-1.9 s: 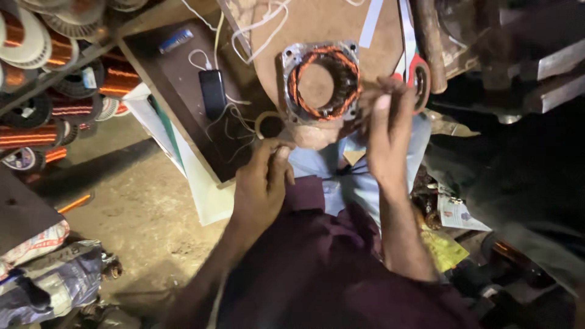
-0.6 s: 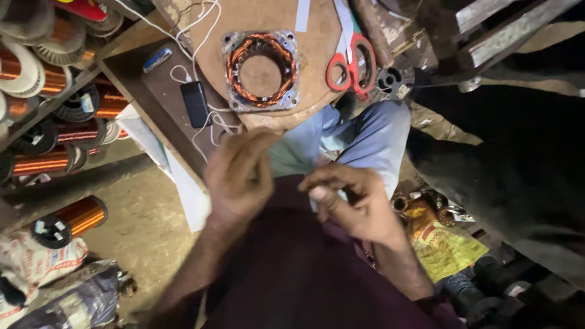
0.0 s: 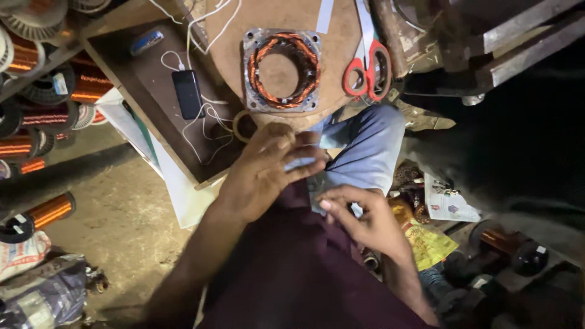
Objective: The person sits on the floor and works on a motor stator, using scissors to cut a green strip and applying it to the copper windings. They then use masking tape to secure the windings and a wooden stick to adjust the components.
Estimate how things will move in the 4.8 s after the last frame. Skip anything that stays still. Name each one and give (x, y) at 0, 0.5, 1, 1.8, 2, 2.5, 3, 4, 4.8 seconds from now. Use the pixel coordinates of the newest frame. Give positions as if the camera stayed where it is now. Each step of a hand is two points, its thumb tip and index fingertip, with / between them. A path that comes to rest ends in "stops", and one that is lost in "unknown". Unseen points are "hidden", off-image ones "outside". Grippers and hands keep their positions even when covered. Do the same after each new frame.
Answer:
left hand: (289, 145)/(295, 133) (281, 162)/(280, 149) (290, 145)/(292, 138) (295, 167)/(292, 158) (291, 163)/(282, 146) (291, 159)/(289, 150) (307, 182)/(305, 169) (249, 98)/(285, 100) (268, 130)/(274, 117)
right hand: (327, 204)/(321, 198) (301, 142)/(302, 130) (295, 163)/(294, 154) (306, 148)/(306, 137) (314, 144)/(314, 134) (351, 106)/(358, 89) (331, 114)/(336, 104) (311, 188)/(306, 176) (303, 208)/(297, 202)

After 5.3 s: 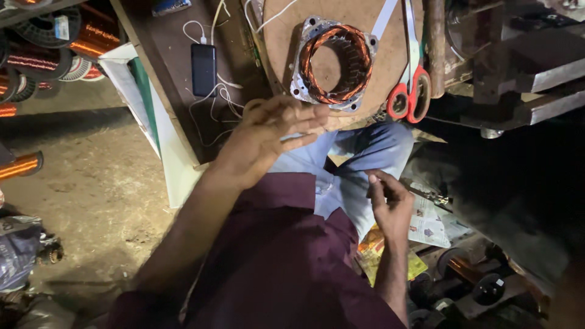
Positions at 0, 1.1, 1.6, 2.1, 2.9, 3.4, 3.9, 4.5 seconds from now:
left hand: (291, 116)/(300, 112) (295, 126)/(300, 119) (307, 129)/(313, 120) (294, 140)/(299, 127) (326, 160)/(326, 146) (324, 142)/(322, 136) (286, 147)/(281, 132) (310, 176)/(310, 161)
right hand: (365, 178)/(361, 172) (329, 136)/(313, 133) (340, 144)/(320, 146) (336, 182)/(324, 172) (346, 127)/(346, 120) (321, 178)/(317, 170) (342, 151)/(339, 142) (323, 143)/(322, 129)

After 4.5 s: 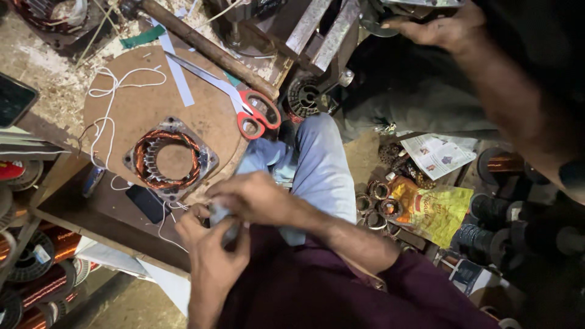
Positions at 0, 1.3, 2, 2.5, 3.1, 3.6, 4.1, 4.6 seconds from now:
red-handled scissors: (239, 99) (239, 99) (304, 177) (279, 240) (334, 249) (337, 256) stops
roll of masking tape: (210, 196) (210, 196) (210, 196) (210, 196) (210, 196) (211, 198) (185, 233) (330, 219)
left hand: (239, 226)/(227, 217) (226, 205)/(220, 202) (238, 252)/(237, 245) (239, 261)/(237, 255) (198, 241)/(201, 231) (206, 207)/(207, 203) (184, 279)/(176, 259) (335, 287)/(321, 240)
right hand: (223, 198)/(216, 187) (263, 196)/(258, 190) (302, 201)/(310, 190) (301, 252)/(290, 228) (336, 238)/(328, 228) (319, 249)/(318, 230) (282, 237)/(278, 228) (311, 207)/(312, 197)

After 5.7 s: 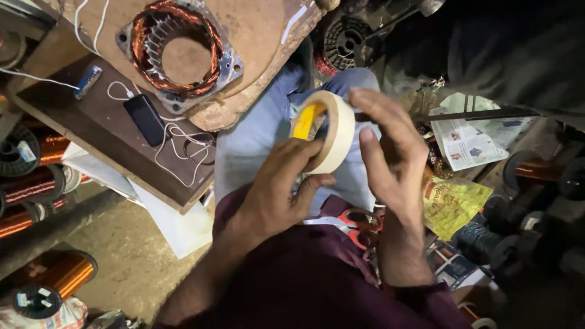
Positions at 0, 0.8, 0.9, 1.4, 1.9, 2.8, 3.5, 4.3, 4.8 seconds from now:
motor stator with copper windings: (178, 53) (178, 53) (178, 53) (178, 53) (178, 53) (178, 53) (176, 48) (186, 43) (182, 46)
roll of masking tape: (322, 133) (312, 134) (314, 134) (316, 140) (287, 170) (252, 167) (253, 188) stops
strip of masking tape: hidden hidden hidden hidden (341, 150) (344, 154) (319, 129) (256, 120) (269, 107)
left hand: (328, 177)/(321, 145) (325, 173)/(325, 141) (325, 172)/(323, 143) (321, 173)/(320, 140) (309, 164)/(311, 150) (276, 160)/(273, 148) (163, 83)/(190, 76) (182, 80)/(206, 83) (210, 104)/(190, 44)
right hand: (354, 131)/(355, 99) (346, 140)/(346, 133) (353, 140)/(348, 133) (348, 133)/(348, 133) (371, 129)/(379, 116) (333, 145)/(328, 143) (325, 134)/(320, 126) (261, 121)/(235, 54) (265, 105)/(294, 41)

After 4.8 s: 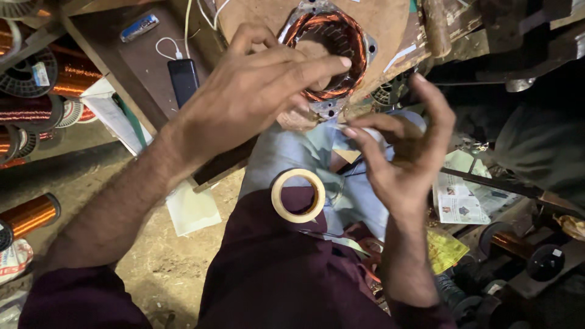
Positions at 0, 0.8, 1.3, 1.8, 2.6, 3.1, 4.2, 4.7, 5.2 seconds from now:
motor stator with copper windings: (324, 57) (322, 56) (319, 57) (321, 55) (318, 50) (314, 52) (316, 67) (316, 85) (316, 85)
roll of masking tape: (298, 196) (298, 196) (298, 196) (298, 196) (298, 196) (298, 196) (298, 196) (304, 194) (377, 178)
strip of masking tape: (366, 134) (333, 113) (318, 98) (334, 100) (320, 87) (310, 88) (316, 92) (326, 92) (326, 92)
left hand: (318, 115)/(339, 60) (311, 103)/(329, 35) (296, 88)/(309, 81) (284, 89)/(328, 91) (314, 79)/(322, 57) (291, 114)/(302, 82) (282, 85)/(301, 75) (313, 225)/(315, 207) (399, 209)/(395, 173)
right hand: (356, 129)/(424, 88) (326, 112)/(398, 78) (353, 116)/(417, 95) (356, 110)/(415, 80) (342, 81)/(366, 56) (327, 98)/(319, 85) (345, 95)/(341, 77) (339, 228)/(342, 200) (441, 198)/(446, 200)

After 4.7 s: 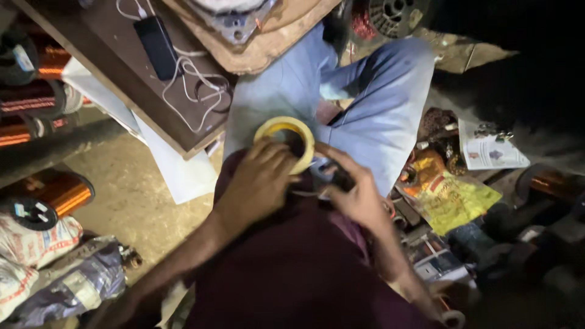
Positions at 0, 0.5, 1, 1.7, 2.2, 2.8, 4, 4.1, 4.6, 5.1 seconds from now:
motor stator with copper windings: (233, 13) (233, 13) (233, 13) (233, 13) (233, 13) outside outside outside outside outside
roll of masking tape: (284, 145) (359, 116) (341, 138) (287, 133) (281, 158) stops
strip of masking tape: hidden (407, 133) (377, 136) (395, 150) (305, 61) (218, 16) (250, 1) (261, 0) outside outside
left hand: (296, 178)/(296, 158) (385, 148)/(378, 106) (359, 144)/(362, 135) (313, 153)/(321, 137) (275, 149)/(260, 122) (205, 3)/outside outside (205, 3)/outside outside outside
right hand: (323, 177)/(326, 147) (440, 130)/(445, 133) (372, 147)/(394, 106) (382, 137)/(389, 131) (311, 65)/outside (224, 19)/outside outside outside outside (251, 1)/outside

